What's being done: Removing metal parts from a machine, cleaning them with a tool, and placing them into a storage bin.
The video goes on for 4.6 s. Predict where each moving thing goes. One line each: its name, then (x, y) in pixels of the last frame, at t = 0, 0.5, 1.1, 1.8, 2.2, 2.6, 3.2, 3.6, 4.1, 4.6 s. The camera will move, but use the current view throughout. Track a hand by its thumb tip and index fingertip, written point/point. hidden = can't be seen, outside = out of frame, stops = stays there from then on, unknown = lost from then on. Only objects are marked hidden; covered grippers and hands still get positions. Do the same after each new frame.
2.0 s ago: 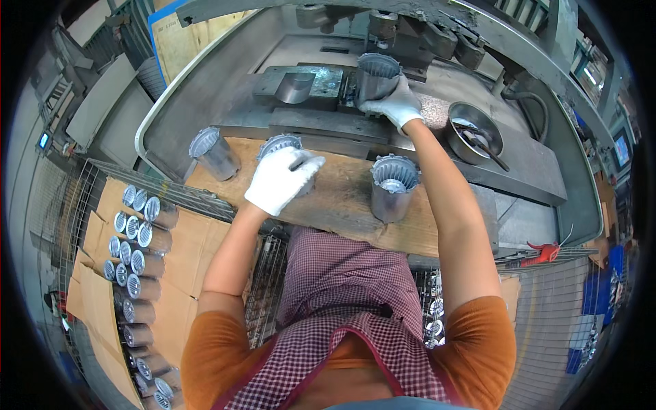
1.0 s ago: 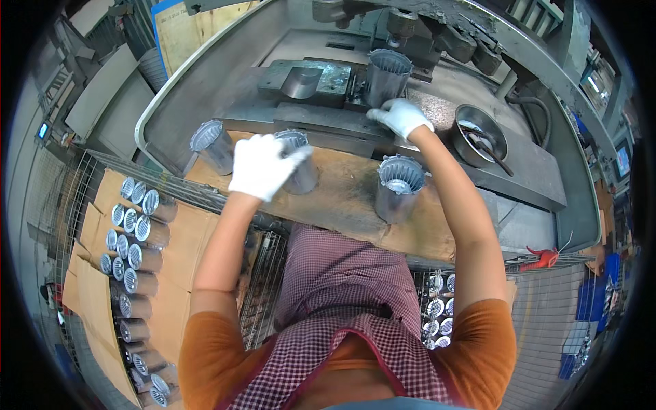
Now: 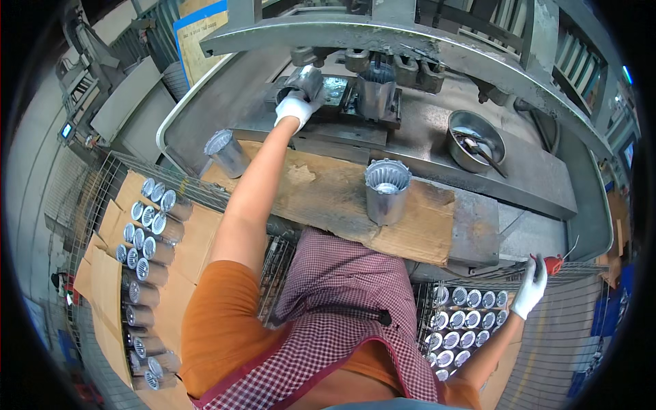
finned metal cylinder: (386, 192) (386, 192) (432, 209) (424, 209) (417, 207) (383, 188) stops
red air blow gun: (550, 265) (550, 263) (461, 261) (445, 253) (437, 254) (569, 245) (545, 265) stops
left hand: (323, 98)/(309, 91) (344, 142)/(317, 119) (439, 225)/(448, 210) (423, 227)/(426, 211) (418, 228)/(418, 205) (362, 183)/(348, 150) (313, 166)/(299, 152) (316, 169)/(310, 165) stops
right hand: (531, 260)/(538, 255) (540, 255)/(552, 263) (445, 262)/(455, 256) (431, 261)/(443, 259) (423, 263)/(431, 255) (557, 235)/(561, 235) (521, 230)/(520, 237) (525, 230)/(521, 237) (501, 169)/(522, 162) (492, 174)/(498, 170)

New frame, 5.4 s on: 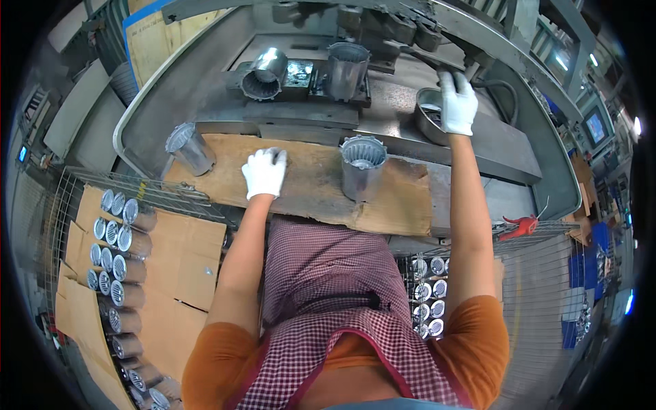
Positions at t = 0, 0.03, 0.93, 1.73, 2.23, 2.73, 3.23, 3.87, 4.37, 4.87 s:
finned metal cylinder: (362, 168) (362, 168) (424, 215) (462, 331) (441, 392) (409, 394) (417, 396) stops
finned metal cylinder: (191, 149) (191, 149) (191, 149) (191, 149) (191, 149) (191, 149) (191, 149) (191, 149) (191, 151) (289, 157)
dark-handled brush: (422, 57) (424, 56) (453, 125) stops
left hand: (282, 153)/(275, 152) (281, 152)/(274, 150) (402, 241)/(402, 225) (471, 218)/(471, 185) (463, 194)/(449, 166) (468, 199)/(454, 184) (469, 213)/(464, 179) (441, 254)/(432, 243) (200, 135)/(193, 129) (310, 164)/(296, 154)
right hand: (438, 72)/(440, 70) (446, 74)/(448, 72) (481, 203)/(487, 191) (462, 341)/(457, 333) (441, 392)/(436, 406) (412, 387)/(411, 397) (443, 363)/(442, 368) (487, 205)/(490, 198) (503, 191)/(506, 192) (508, 190)/(512, 185)

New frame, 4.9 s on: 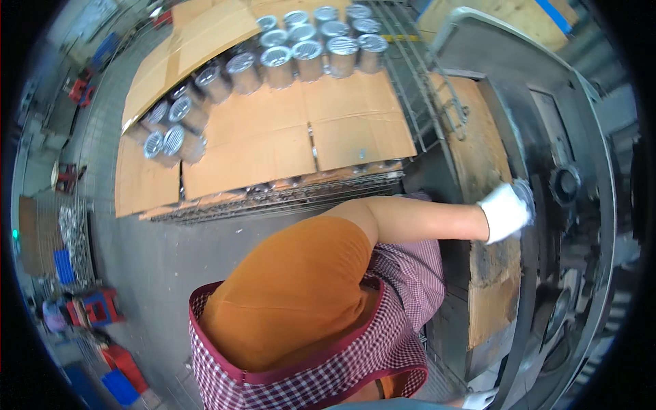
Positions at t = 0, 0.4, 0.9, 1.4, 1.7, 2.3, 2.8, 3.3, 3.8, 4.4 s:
finned metal cylinder: (184, 143) (184, 143) (219, 139) (511, 86) (494, 113) stops
left hand: (516, 228)/(520, 212) (258, 131)/(259, 126) (222, 152)/(233, 128) (519, 105)/(496, 53) (507, 125)/(481, 80) (483, 161)/(487, 154) (479, 133)/(482, 121) (484, 128)/(481, 114) (483, 129)/(479, 115) (489, 164)/(490, 156)
right hand: (494, 393)/(496, 394) (502, 381)/(504, 380) (495, 389)/(495, 390) (490, 390)/(488, 391) (489, 390)/(485, 392) (485, 389)/(484, 390) (496, 384)/(490, 383) (499, 382)/(492, 380) (498, 382)/(492, 380) (486, 389)/(484, 391)

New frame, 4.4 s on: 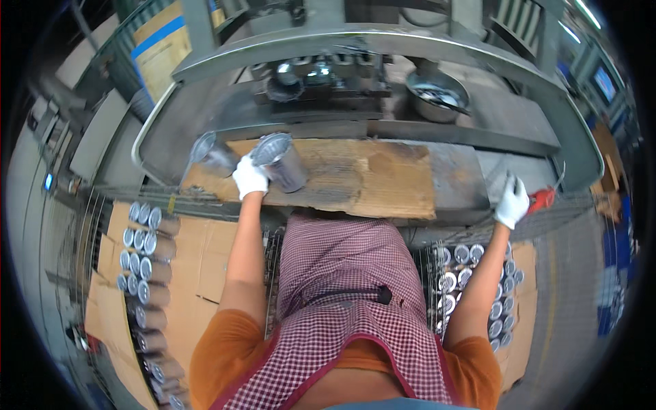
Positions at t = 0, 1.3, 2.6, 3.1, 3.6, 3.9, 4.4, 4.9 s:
finned metal cylinder: (348, 74) (348, 74) (348, 74) (348, 74) (362, 65) (355, 105) (354, 157) (354, 157)
finned metal cylinder: (285, 83) (285, 83) (285, 83) (285, 83) (284, 73) (279, 76) (311, 62) (324, 63)
left hand: (260, 160)/(256, 156) (259, 162)/(255, 155) (257, 159)/(256, 152) (252, 156)/(251, 151) (299, 89)/(291, 92) (301, 77)/(293, 83) (323, 84)/(313, 77) (307, 86)/(290, 91)
right hand: (509, 175)/(513, 176) (511, 173)/(513, 174) (508, 168)/(515, 161) (376, 152)/(379, 152) (359, 63)/(365, 58) (352, 110)/(355, 108) (344, 125)/(360, 116) (328, 95)/(342, 92)

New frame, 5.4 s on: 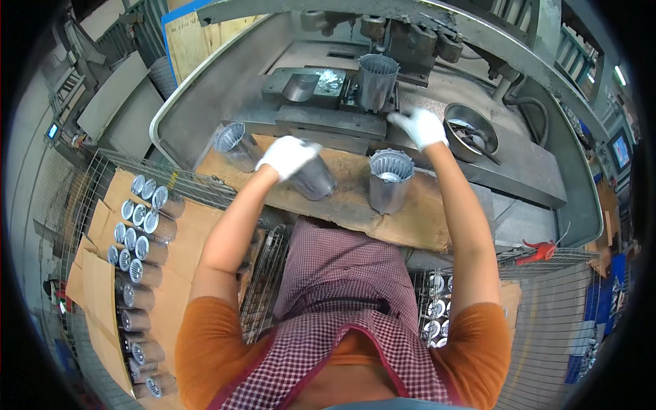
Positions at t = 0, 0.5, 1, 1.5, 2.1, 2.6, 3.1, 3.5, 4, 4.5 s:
finned metal cylinder: (390, 181) (390, 181) (390, 181) (436, 191) (428, 203) (425, 201) (419, 195) (378, 183) stops
finned metal cylinder: (309, 174) (291, 77) (292, 85) stops
red air blow gun: (540, 251) (540, 251) (543, 250) (489, 247) (438, 248) (444, 242) (440, 239) (549, 231) (539, 252) (539, 252)
left hand: (319, 148)/(308, 152) (300, 77)/(297, 74) (322, 94)/(302, 91) (434, 204)/(443, 179) (427, 218)/(438, 197) (425, 215)/(435, 193) (422, 211)/(421, 183) (359, 190)/(338, 155) (305, 154)/(295, 143) (308, 155)/(298, 143)
right hand: (393, 120)/(403, 119) (471, 222)/(474, 224) (546, 241)/(560, 251) (479, 249)/(492, 235) (423, 253)/(435, 237) (429, 249)/(446, 246) (424, 246)/(440, 240) (535, 222)/(540, 227) (520, 220)/(531, 221) (510, 215)/(506, 225)

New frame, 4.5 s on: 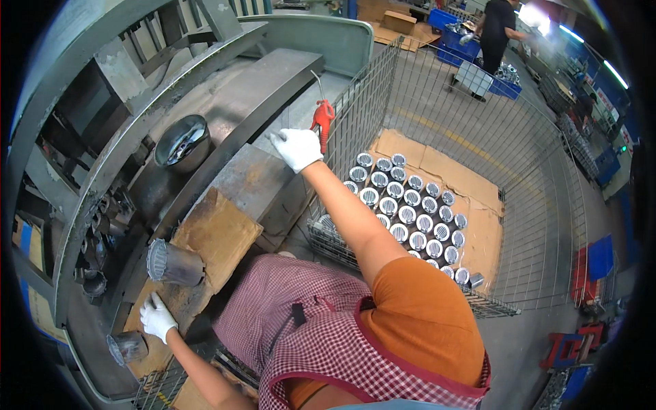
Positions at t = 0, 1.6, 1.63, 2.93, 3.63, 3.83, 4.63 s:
finned metal cylinder: (175, 263) (175, 263) (175, 263) (235, 271) (417, 227) (464, 232) (462, 266)
dark-handled brush: (190, 148) (107, 151) (108, 149) (180, 163) stops
left hand: (151, 296)/(140, 297) (158, 293)/(155, 296) (158, 293)/(154, 296) (258, 298)/(235, 289) (298, 175)/(268, 155) (280, 159)/(252, 147) (264, 163)/(231, 147)
right hand: (271, 136)/(284, 143) (121, 142)/(130, 133) (125, 136)/(133, 127) (275, 196)/(265, 201) (430, 227)/(426, 226) (462, 232)/(477, 229) (457, 268)/(459, 267)

